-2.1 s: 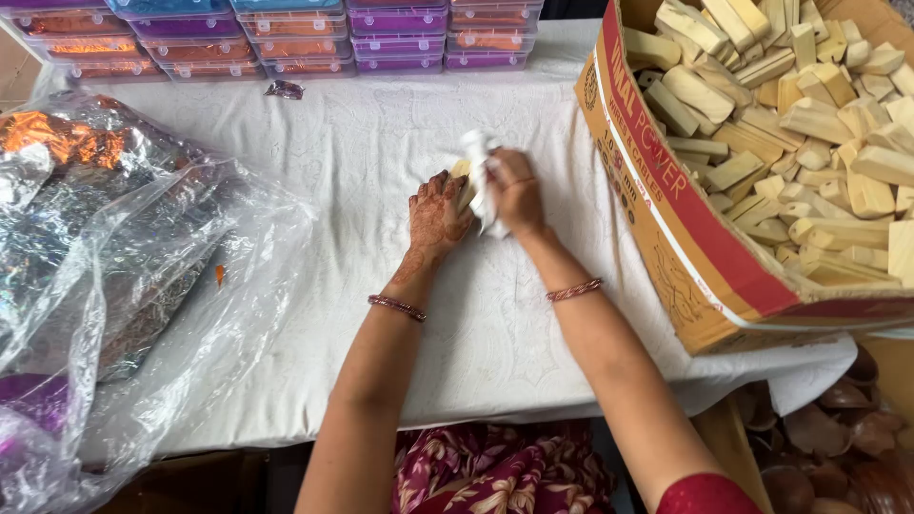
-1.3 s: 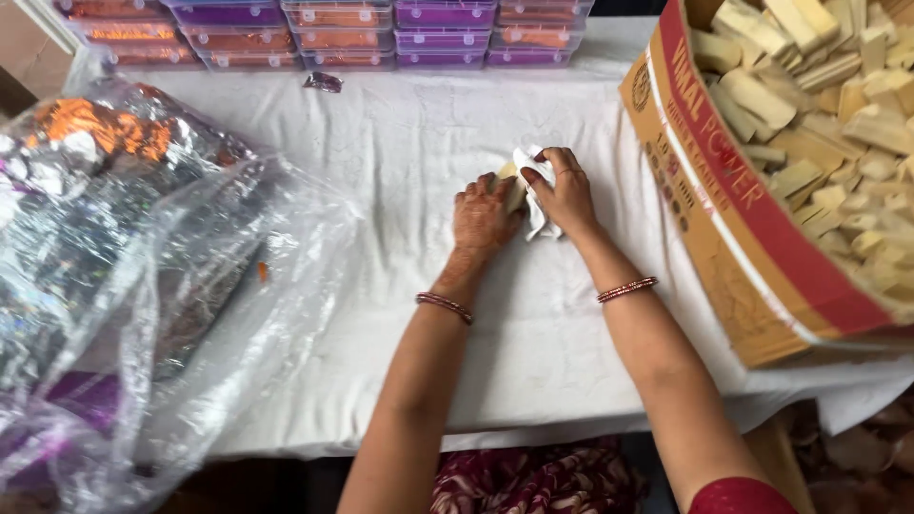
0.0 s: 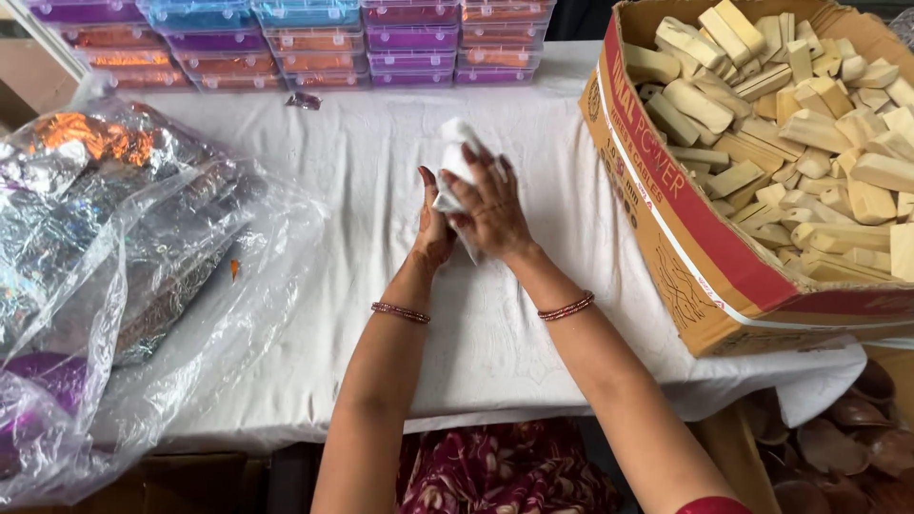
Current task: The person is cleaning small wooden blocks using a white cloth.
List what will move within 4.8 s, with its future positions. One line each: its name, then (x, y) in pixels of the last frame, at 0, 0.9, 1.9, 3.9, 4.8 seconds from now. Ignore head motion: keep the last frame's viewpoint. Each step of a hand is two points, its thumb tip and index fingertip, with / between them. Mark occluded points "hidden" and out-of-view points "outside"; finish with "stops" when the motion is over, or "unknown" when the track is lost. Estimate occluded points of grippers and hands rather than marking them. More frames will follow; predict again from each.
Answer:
white cloth: (457, 164) (516, 165) (502, 189) (503, 178) (490, 163)
small pale wooden block: hidden hidden (451, 196) (475, 197) (465, 197)
small pale wooden block: hidden (466, 192) (483, 225) (476, 239) (476, 239)
left hand: (419, 172)/(460, 165) (457, 186)/(452, 160) (485, 197)/(491, 188) (474, 192)/(475, 188) (446, 168)/(462, 167)
right hand: (444, 214)/(443, 174) (529, 158)/(543, 146) (502, 172)/(514, 151) (508, 173)/(512, 146) (475, 188)/(468, 162)

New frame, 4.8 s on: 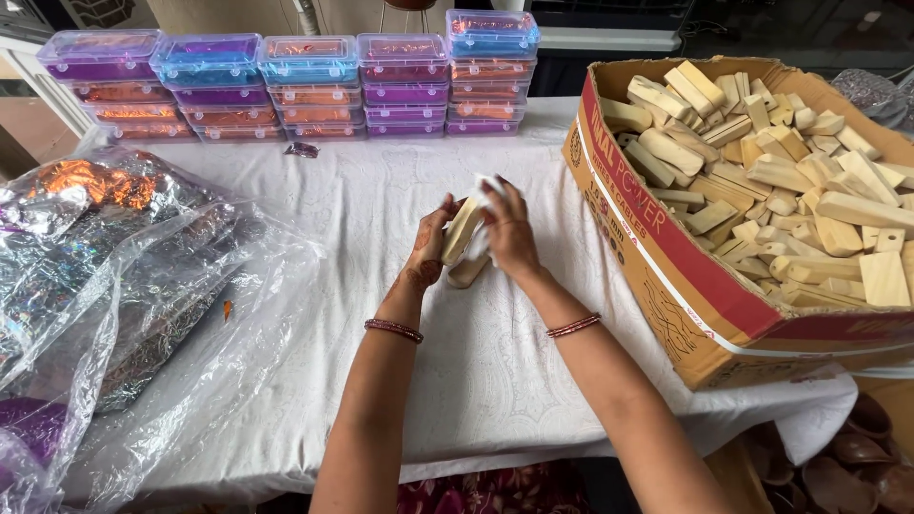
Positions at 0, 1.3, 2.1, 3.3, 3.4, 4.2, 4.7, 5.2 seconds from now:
white cloth: (486, 197) (454, 222) (487, 210) (473, 212) (471, 209) (495, 220) (481, 216) (492, 206)
small pale wooden block: (461, 231) hidden (452, 228) (423, 251) (423, 251) (423, 251) (445, 225) (469, 236)
small pale wooden block: (470, 268) (470, 268) (470, 268) (461, 202) (462, 204) (474, 235) (489, 270) (489, 270)
left hand: (442, 205)/(457, 204) (448, 215)/(459, 210) (452, 216)/(455, 203) (461, 217)/(456, 203) (455, 215)/(460, 205) (492, 234)/(486, 217) (431, 213)/(432, 198) (472, 223)/(473, 208)
right hand: (471, 221)/(465, 196) (451, 254)/(444, 229) (479, 223)/(483, 195) (475, 231)/(472, 203) (466, 241)/(460, 211) (498, 208)/(495, 193) (479, 235)/(469, 221) (490, 219)/(485, 196)

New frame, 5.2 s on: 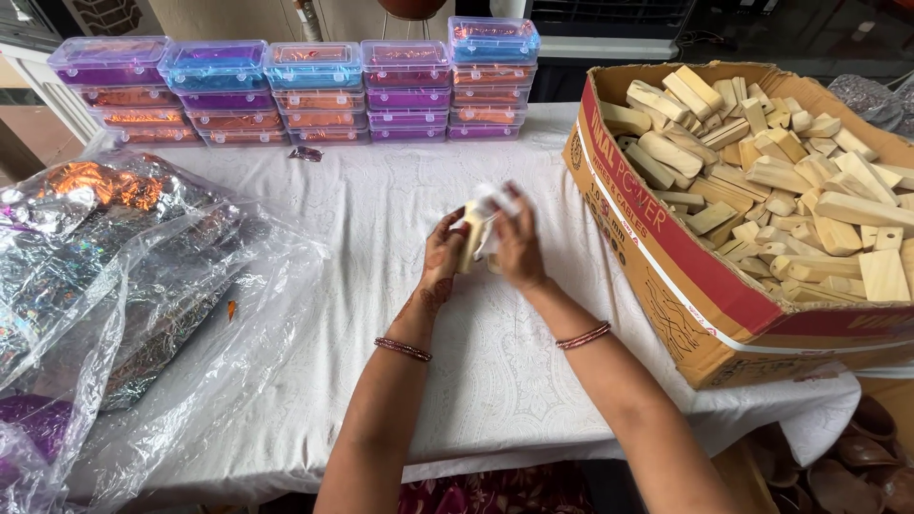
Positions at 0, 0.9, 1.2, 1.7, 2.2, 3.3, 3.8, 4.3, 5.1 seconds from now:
white cloth: (491, 210) (502, 211) (467, 217) (501, 201) (489, 238) (488, 239) (489, 235) (494, 232) (460, 224)
small pale wooden block: (468, 238) (465, 244) (461, 259) (471, 243) (428, 235) (452, 227) (456, 230) (464, 238) hidden
small pale wooden block: (494, 263) (494, 263) (494, 263) (494, 263) (494, 263) (474, 260) (473, 255) (484, 251) hidden
left hand: (472, 227)/(472, 213) (472, 227)/(475, 216) (457, 229)/(465, 222) (457, 228)/(466, 221) (426, 222)/(427, 217) (447, 227)/(438, 221) (447, 229)/(438, 225) (475, 273)/(459, 231) (461, 245)/(445, 214)
right hand: (489, 223)/(484, 201) (501, 222)/(495, 205) (472, 233)/(470, 211) (502, 219)/(493, 208) (479, 253)/(486, 238) (481, 271)/(478, 242) (480, 264)/(484, 239) (486, 249)/(491, 236) (462, 245)/(461, 234)

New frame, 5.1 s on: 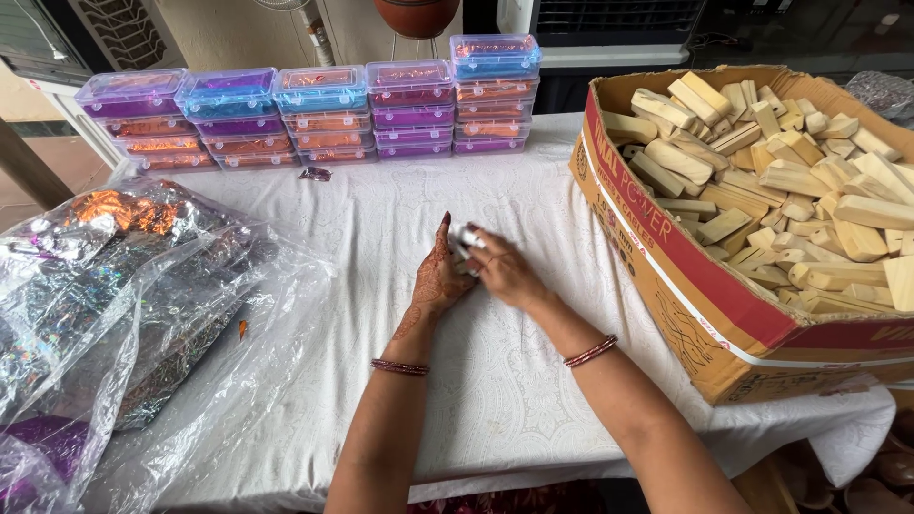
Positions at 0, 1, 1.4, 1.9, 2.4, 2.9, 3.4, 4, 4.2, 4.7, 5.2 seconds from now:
white cloth: (468, 240) (490, 236) (480, 257) (486, 267) (489, 237) (504, 246) (513, 244) (492, 229) (477, 263) (445, 273) (472, 225)
small pale wooden block: hidden (462, 256) (454, 256) (469, 251) (467, 259) (473, 258) (478, 254) (473, 250) (438, 235) (439, 237) (460, 269)
small pale wooden block: hidden (467, 267) (453, 268) (462, 269) (470, 271) (471, 271) (476, 266) (488, 271) (524, 247) (564, 241) (564, 241)
left hand: (471, 259)/(455, 230) (472, 286)/(434, 215) (468, 271)/(435, 219) (476, 284)/(429, 215) (478, 280)/(438, 219) (481, 286)/(439, 220) (481, 288)/(447, 217) (461, 246)/(454, 253) (427, 232)/(425, 240) (442, 237)/(448, 226) (469, 241)/(468, 228)
right hand: (471, 260)/(469, 249) (495, 253)/(485, 244) (472, 263)/(466, 243) (493, 264)/(489, 265) (485, 258)/(485, 245) (495, 250)/(497, 238) (511, 244)/(511, 238) (493, 243)/(490, 231) (475, 276)/(478, 256) (454, 290)/(453, 271) (482, 243)/(466, 223)

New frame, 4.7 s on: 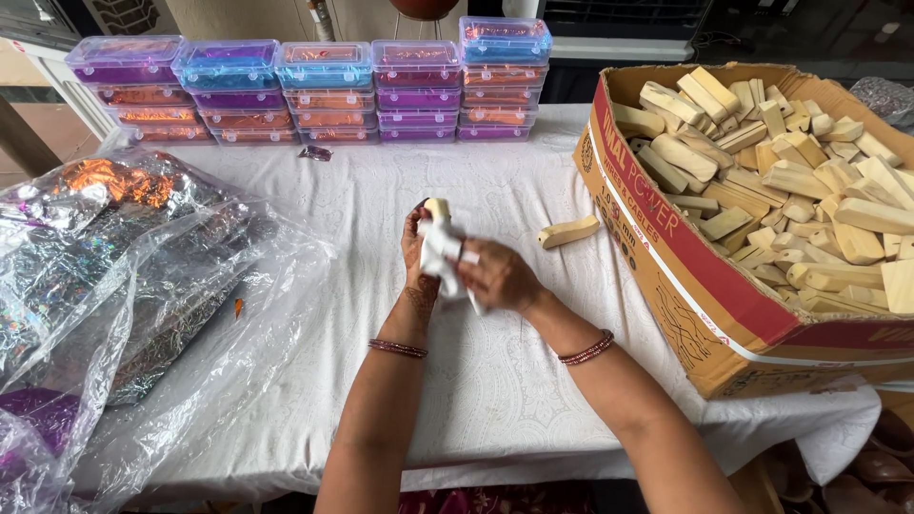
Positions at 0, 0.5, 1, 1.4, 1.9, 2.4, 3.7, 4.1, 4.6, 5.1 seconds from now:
white cloth: (443, 257) (472, 209) (473, 211) (509, 210) (495, 213) (484, 218) (442, 241) (449, 227) (479, 213) (512, 197)
small pale wooden block: (437, 221) (457, 254) (452, 244) (464, 243) (465, 247) (463, 257) hidden (450, 261) (459, 248) (451, 241)
left hand: (441, 221)/(447, 210) (468, 226)/(467, 213) (457, 222)/(453, 205) (468, 228)/(467, 211) (465, 232)/(467, 218) (463, 229)/(468, 223) (436, 223)/(462, 222) (439, 228)/(450, 219) (451, 226)/(464, 221) (438, 218)/(463, 216)
right hand: (451, 274)/(451, 255) (481, 228)/(466, 208) (488, 225)/(480, 199) (506, 216)/(499, 201) (492, 219)/(487, 197) (483, 228)/(484, 201) (441, 266)/(431, 236) (458, 254)/(448, 229) (485, 234)/(473, 216) (520, 219)/(512, 200)

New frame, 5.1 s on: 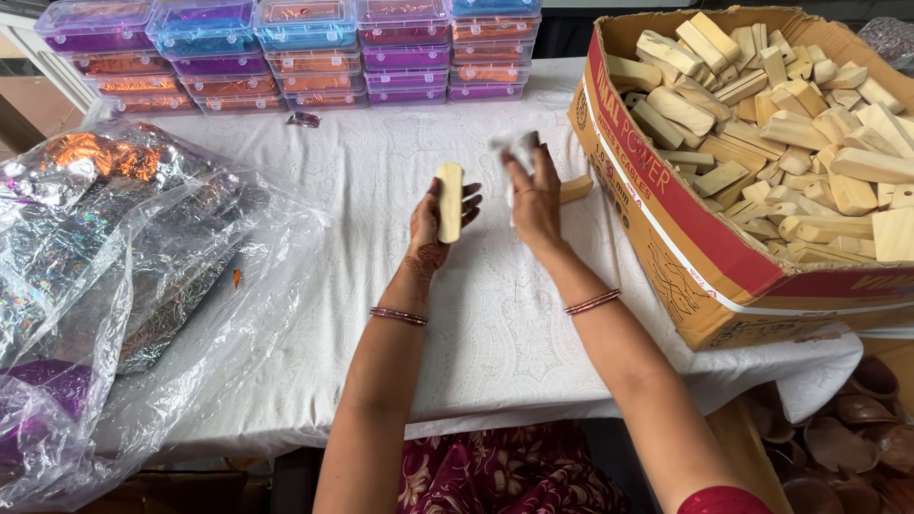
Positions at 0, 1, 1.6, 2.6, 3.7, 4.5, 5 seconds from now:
white cloth: (514, 154) (509, 177) (510, 213) (494, 262) (516, 278) stops
small pale wooden block: (450, 203) (432, 196) (473, 218) (470, 193) (501, 224) (466, 195) (446, 195)
left hand: (435, 178)/(462, 175) (415, 179)/(439, 174) (476, 199)/(479, 187) (463, 186)/(478, 183) (512, 253)/(514, 213) (477, 185)/(471, 178) (428, 182)/(437, 173)
right hand: (522, 178)/(514, 157) (576, 157)/(577, 160) (513, 191)/(508, 192) (509, 205)/(523, 216) (532, 182)/(538, 190) (537, 151)/(555, 151) (484, 254)/(486, 221)

